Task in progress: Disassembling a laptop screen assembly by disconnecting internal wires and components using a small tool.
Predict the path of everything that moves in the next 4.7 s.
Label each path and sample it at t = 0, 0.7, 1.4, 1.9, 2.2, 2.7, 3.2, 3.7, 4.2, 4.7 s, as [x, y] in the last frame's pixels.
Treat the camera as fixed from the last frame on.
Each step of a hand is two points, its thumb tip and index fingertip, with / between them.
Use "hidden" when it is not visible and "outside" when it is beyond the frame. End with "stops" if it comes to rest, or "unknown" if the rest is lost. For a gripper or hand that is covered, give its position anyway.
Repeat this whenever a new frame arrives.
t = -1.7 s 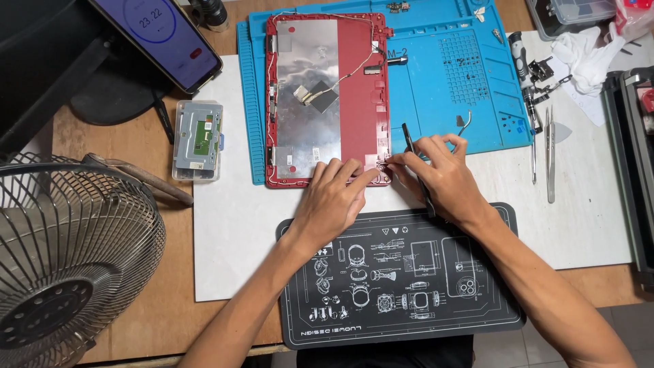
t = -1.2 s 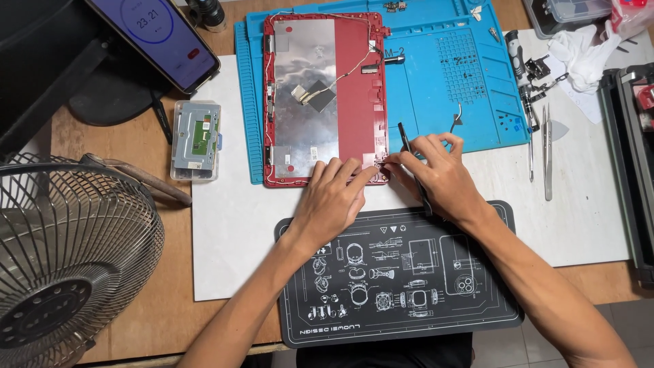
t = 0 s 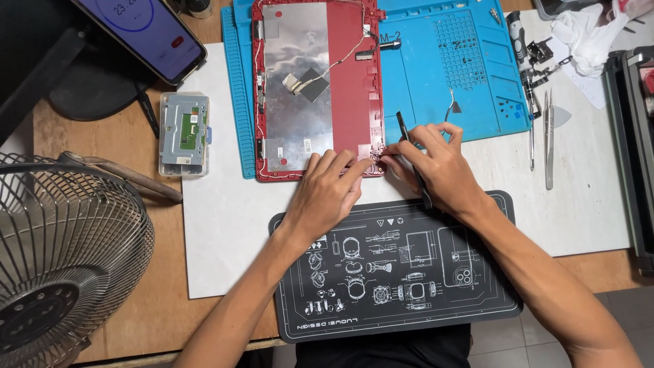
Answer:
right hand: [390, 156]/[394, 153] [391, 159]/[394, 157] [391, 154]/[394, 152] [389, 157]/[392, 155] [385, 159]/[384, 157] [383, 161]/[380, 160] [383, 162]/[377, 160] [379, 160]/[375, 157] [384, 147]/[382, 145] [385, 148]/[386, 147]

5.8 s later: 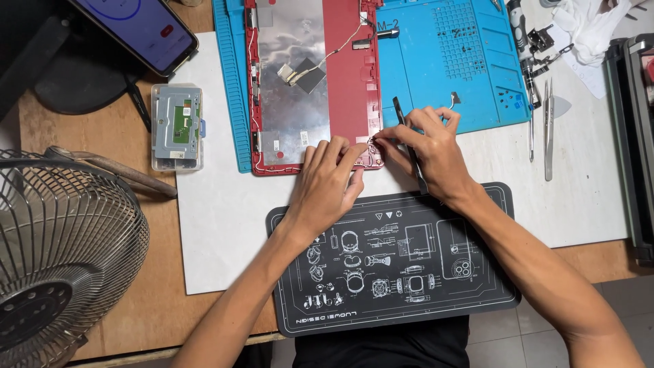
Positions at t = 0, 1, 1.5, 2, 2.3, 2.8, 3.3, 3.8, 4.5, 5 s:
black plastic spudger: [411, 146] [413, 144] [414, 149] [416, 148] [417, 150] [420, 148] [419, 149] [425, 147] [419, 146] [426, 143]
thin white antenna wire: [374, 139] [377, 140] [380, 143] [382, 144] [382, 147] [384, 146] [385, 146] [389, 147] [387, 141] [392, 139]
left hand: [358, 171]/[362, 150] [361, 168]/[369, 152] [361, 167]/[368, 153] [362, 168]/[367, 152] [364, 171]/[367, 154] [364, 172]/[360, 149] [364, 172]/[367, 151] [367, 172]/[371, 149] [366, 171]/[378, 147] [368, 170]/[379, 147]
right hand: [381, 139]/[383, 138] [384, 139]/[388, 139] [385, 144]/[390, 143] [389, 147]/[392, 144] [391, 148]/[394, 147] [389, 147]/[394, 144] [390, 149]/[394, 148] [393, 149]/[399, 148] [395, 141]/[400, 140] [399, 138]/[403, 137]

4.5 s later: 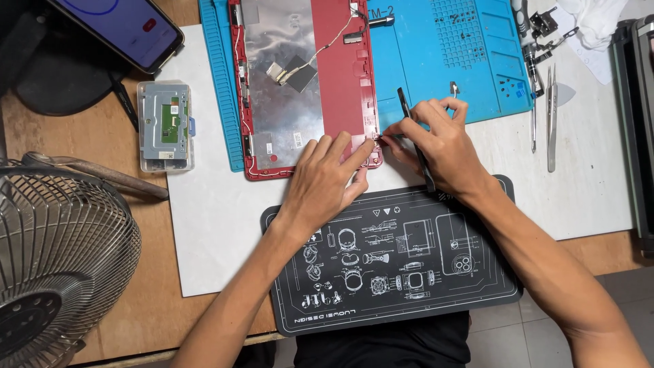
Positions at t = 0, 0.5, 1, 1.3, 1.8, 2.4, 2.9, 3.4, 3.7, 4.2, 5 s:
black plastic spudger: [416, 140] [423, 136] [422, 132] [415, 132] [433, 129] [427, 151] [417, 158] [396, 172] [392, 173] [393, 174] [387, 176]
thin white antenna wire: [382, 136] [387, 134] [390, 130] [388, 126] [397, 121] stops
left hand: [361, 168]/[373, 142] [363, 167]/[374, 143] [363, 167]/[380, 140] [364, 168]/[379, 140] [365, 167]/[368, 142] [351, 171]/[355, 158] [346, 171]/[346, 166] [344, 170]/[345, 170] [345, 171]/[345, 171] [344, 170]/[343, 174] [343, 169]/[342, 167]
right hand: [391, 135]/[396, 134] [394, 133]/[399, 131] [402, 124]/[401, 126] [397, 120]/[398, 123] [405, 121]/[404, 119] [388, 152]/[385, 152] [381, 164]/[384, 162] [373, 166]/[373, 164] [370, 169]/[369, 166] [372, 167]/[371, 166] [368, 169]/[362, 166]

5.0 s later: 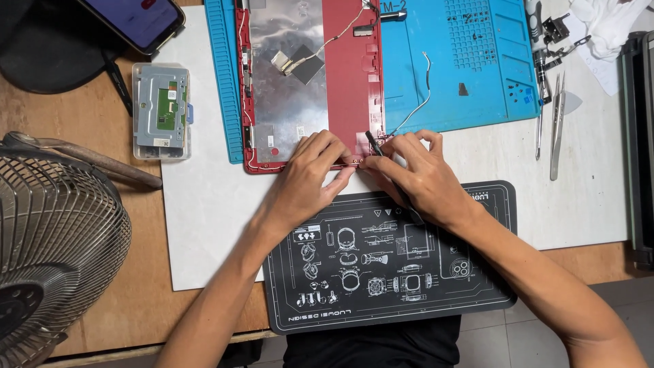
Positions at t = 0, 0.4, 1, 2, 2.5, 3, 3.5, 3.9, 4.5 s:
black plastic spudger: [393, 176] [389, 177] [420, 171] [409, 132] [407, 134] [408, 135] [408, 141] [413, 147] [412, 147]
left hand: [348, 166]/[348, 164] [330, 172]/[329, 163] [329, 169]/[333, 169] stops
right hand: [374, 167]/[368, 164] [369, 168]/[364, 163] [395, 149]/[383, 130] [368, 151]/[371, 141] [368, 152]/[370, 146] [371, 153]/[373, 147] [372, 155]/[377, 150] [379, 155]/[384, 152] [373, 157]/[382, 152]

